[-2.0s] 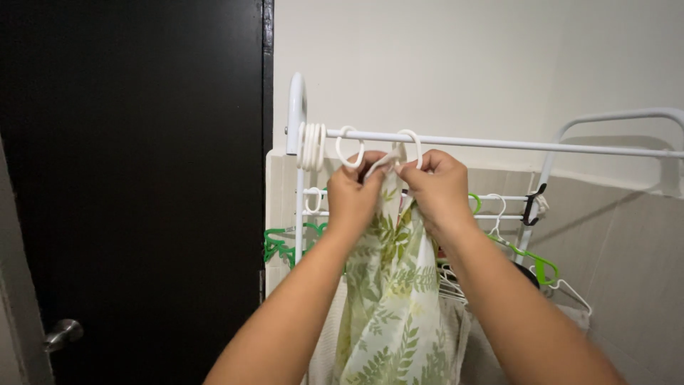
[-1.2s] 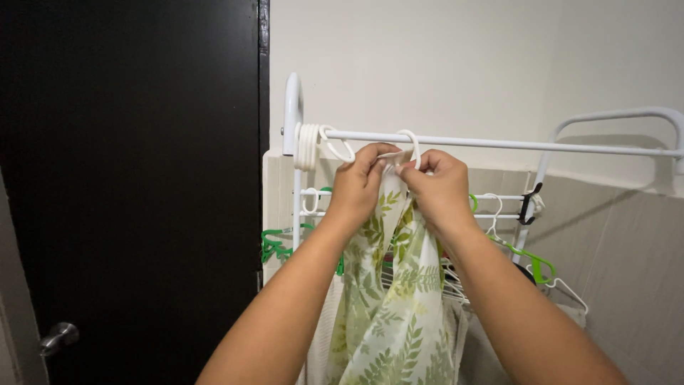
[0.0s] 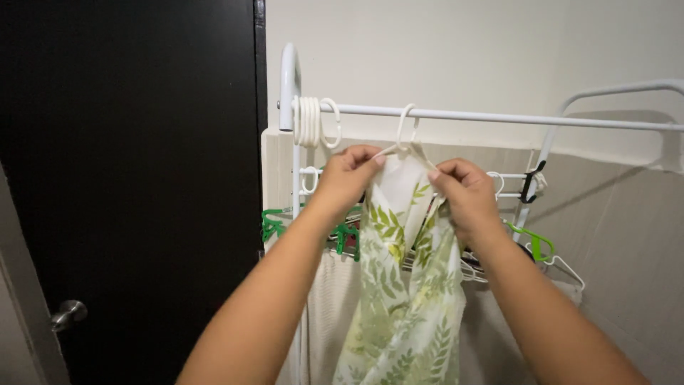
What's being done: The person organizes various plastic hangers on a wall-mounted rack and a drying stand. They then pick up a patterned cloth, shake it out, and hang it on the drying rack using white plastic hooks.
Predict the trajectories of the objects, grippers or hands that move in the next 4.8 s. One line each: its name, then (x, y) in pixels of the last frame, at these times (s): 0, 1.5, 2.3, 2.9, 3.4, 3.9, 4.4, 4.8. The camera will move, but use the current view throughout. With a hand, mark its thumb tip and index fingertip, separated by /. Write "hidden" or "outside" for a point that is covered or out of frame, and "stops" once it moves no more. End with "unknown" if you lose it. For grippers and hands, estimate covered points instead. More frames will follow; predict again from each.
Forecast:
white curtain with green leaf print: (404, 280) (361, 365) (373, 373) (361, 368) (341, 331) (338, 326) (338, 306) (364, 302)
white plastic C-ring hook: (407, 127) (407, 127) (407, 127) (407, 127) (407, 127) (407, 127) (379, 137) (444, 136)
left hand: (382, 159)/(384, 158) (307, 252)/(303, 249) (366, 375)/(348, 350) (302, 252)/(289, 248) (330, 242)/(348, 239) (342, 231)/(336, 227) (340, 221)/(323, 210) (354, 220)/(351, 218)
right hand: (432, 175)/(433, 176) (430, 286)/(416, 273) (362, 290)/(367, 274) (365, 257)/(369, 253) (371, 231)/(373, 238) (367, 265)/(350, 237) (381, 167)/(382, 164) (440, 160)/(439, 162)

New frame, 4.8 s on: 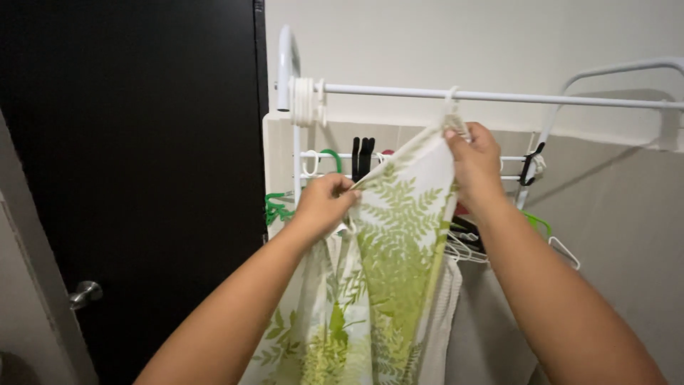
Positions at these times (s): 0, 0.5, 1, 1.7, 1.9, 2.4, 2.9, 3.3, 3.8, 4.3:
white curtain with green leaf print: (369, 278) (379, 271) (364, 277) (351, 281) (351, 278) (350, 272) (346, 275) (350, 279) (362, 274) (368, 275)
white plastic C-ring hook: (452, 107) (492, 107) (447, 123) stops
white plastic C-ring hook: (322, 102) (322, 102) (322, 102) (322, 119) (327, 117) (350, 102) (365, 108) (390, 117) (390, 126) (388, 126)
left hand: (358, 196)/(355, 194) (366, 173)/(364, 173) (349, 183)/(352, 187) (344, 185)/(347, 180) (344, 184)/(345, 186) (349, 183)/(350, 182) (349, 183)/(350, 183) (357, 175)/(356, 174) (371, 160)/(367, 158) (382, 140)/(381, 144)
right hand: (447, 132)/(446, 134) (479, 142)/(491, 135) (372, 184)/(368, 161) (354, 124)/(339, 121) (349, 121)/(339, 120) (363, 110)/(355, 107) (376, 110)/(378, 85) (410, 115)/(403, 113) (416, 117)/(412, 131) (408, 107)/(416, 121)

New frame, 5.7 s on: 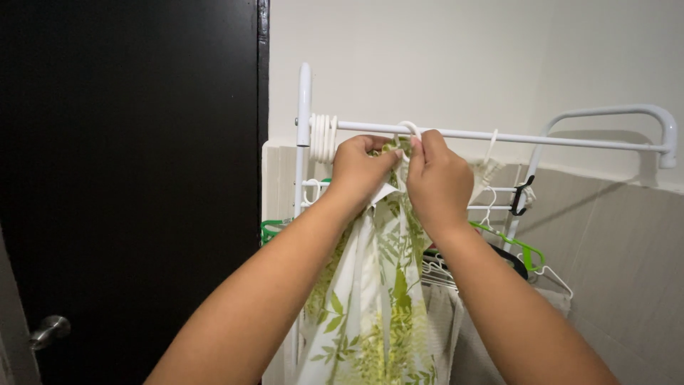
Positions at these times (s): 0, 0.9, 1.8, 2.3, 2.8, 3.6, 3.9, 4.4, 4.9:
white plastic C-ring hook: (408, 142) (425, 140) (424, 138) (424, 139) (425, 140) (429, 137) (428, 138) (427, 139) (436, 143)
left hand: (397, 151)/(392, 148) (410, 148)/(415, 139) (404, 157)/(402, 143) (409, 153)/(403, 151) (405, 152)/(414, 140) (414, 144)/(407, 124) (412, 142)/(406, 130) (418, 154)/(420, 149) (404, 191)/(389, 161)
right hand: (416, 139)/(422, 152) (429, 132)/(435, 143) (436, 127)/(447, 134) (435, 128)/(448, 132) (434, 130)/(447, 136) (441, 132)/(450, 134) (437, 131)/(449, 135) (433, 135)/(442, 140) (438, 149)/(444, 151)

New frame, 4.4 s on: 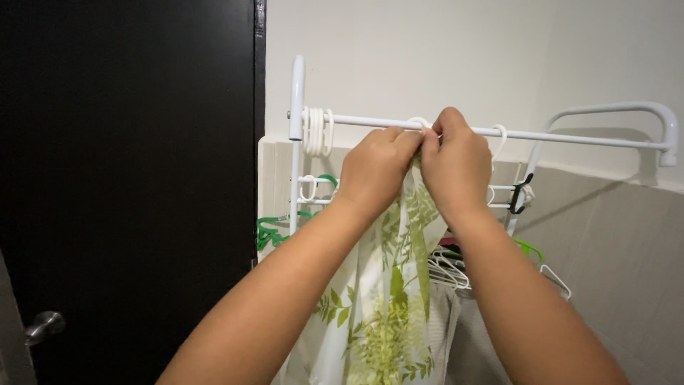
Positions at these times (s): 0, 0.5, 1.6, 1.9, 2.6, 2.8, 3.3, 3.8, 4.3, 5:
white curtain with green leaf print: (379, 283) (381, 288) (369, 286) (367, 285) (347, 278) (348, 275) (349, 277) (348, 274) (352, 273) (354, 276)
white plastic C-ring hook: (420, 135) (429, 137) (435, 140) stops
white plastic C-ring hook: hidden hidden (330, 130) (330, 130) (339, 124) (349, 126) (328, 129) (340, 126) (357, 129) (361, 138)
left hand: (413, 150)/(415, 145) (400, 188)/(384, 157) (351, 200)/(348, 197) (353, 195)/(351, 189) (340, 178)/(336, 177) (338, 178)/(332, 175) (341, 180)/(336, 176) (341, 176)/(337, 174) (343, 180)/(336, 162) (337, 169)/(337, 106)
right hand: (428, 130)/(437, 135) (434, 144)/(440, 146) (405, 186)/(411, 179) (356, 167)/(360, 153) (338, 130)/(342, 138) (347, 129)/(352, 140) (329, 127)/(344, 137) (338, 126)/(347, 140) (355, 138)/(365, 146) (371, 132)/(377, 140)

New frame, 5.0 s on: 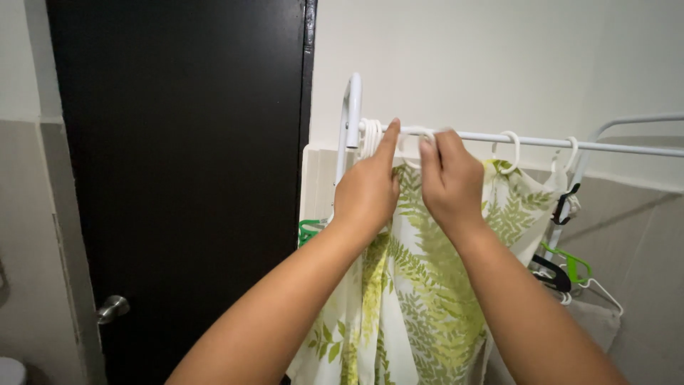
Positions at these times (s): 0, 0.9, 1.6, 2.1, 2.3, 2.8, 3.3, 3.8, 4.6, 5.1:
white curtain with green leaf print: (406, 287) (404, 300) (409, 301) (405, 299) (407, 300) (408, 300) (410, 301) (407, 296) (442, 275) (441, 270)
white plastic C-ring hook: (417, 148) (428, 204) (432, 198) (438, 203) (436, 200) (438, 197) (454, 184) (442, 182) (463, 131) (461, 134)
left hand: (391, 178)/(393, 117) (410, 219)/(409, 212) (411, 212)/(413, 201) (416, 214)/(416, 200) (420, 213)/(418, 199) (421, 217)/(421, 204) (420, 219)/(417, 196) (409, 200)/(414, 183) (462, 158)/(440, 146) (452, 152)/(444, 146)
right hand: (427, 141)/(433, 150) (434, 192)/(444, 207) (435, 189)/(439, 199) (436, 193)/(441, 205) (438, 187)/(443, 197) (437, 187)/(439, 199) (456, 176)/(449, 185) (446, 175)/(450, 175) (460, 106)/(484, 127) (456, 115)/(474, 134)

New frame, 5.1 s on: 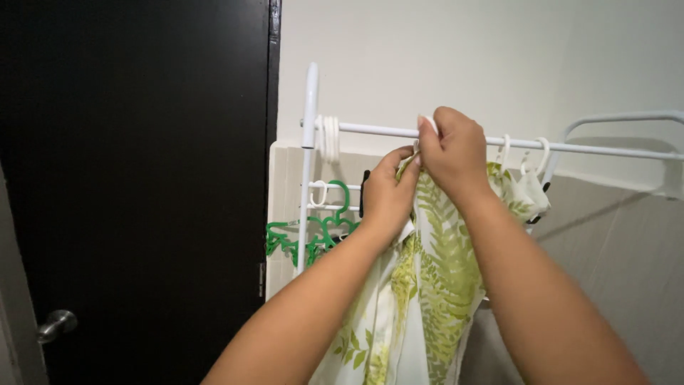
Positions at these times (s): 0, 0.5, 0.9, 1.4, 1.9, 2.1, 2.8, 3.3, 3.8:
white curtain with green leaf print: (415, 278) (409, 292) (418, 297) (438, 297) (511, 296) (525, 305) (538, 245) stops
white plastic C-ring hook: (537, 156) (537, 156) (537, 156) (557, 151) (597, 128) stops
white plastic C-ring hook: (427, 137) (441, 153) (512, 119) stops
left hand: (421, 157)/(412, 151) (421, 208)/(406, 174) (401, 271)/(398, 193) (412, 253)/(443, 218) (589, 290)/(609, 286) (596, 262)/(610, 252) (556, 198)/(561, 192) (563, 178)/(555, 161) (564, 175)/(565, 166)
right hand: (424, 119)/(442, 139) (454, 132)/(448, 132) (535, 157)/(533, 131) (533, 178)/(532, 159) (535, 264)/(549, 236) (549, 281)/(546, 255) (578, 208)/(581, 193) (579, 187)/(574, 184) (571, 187)/(577, 184)

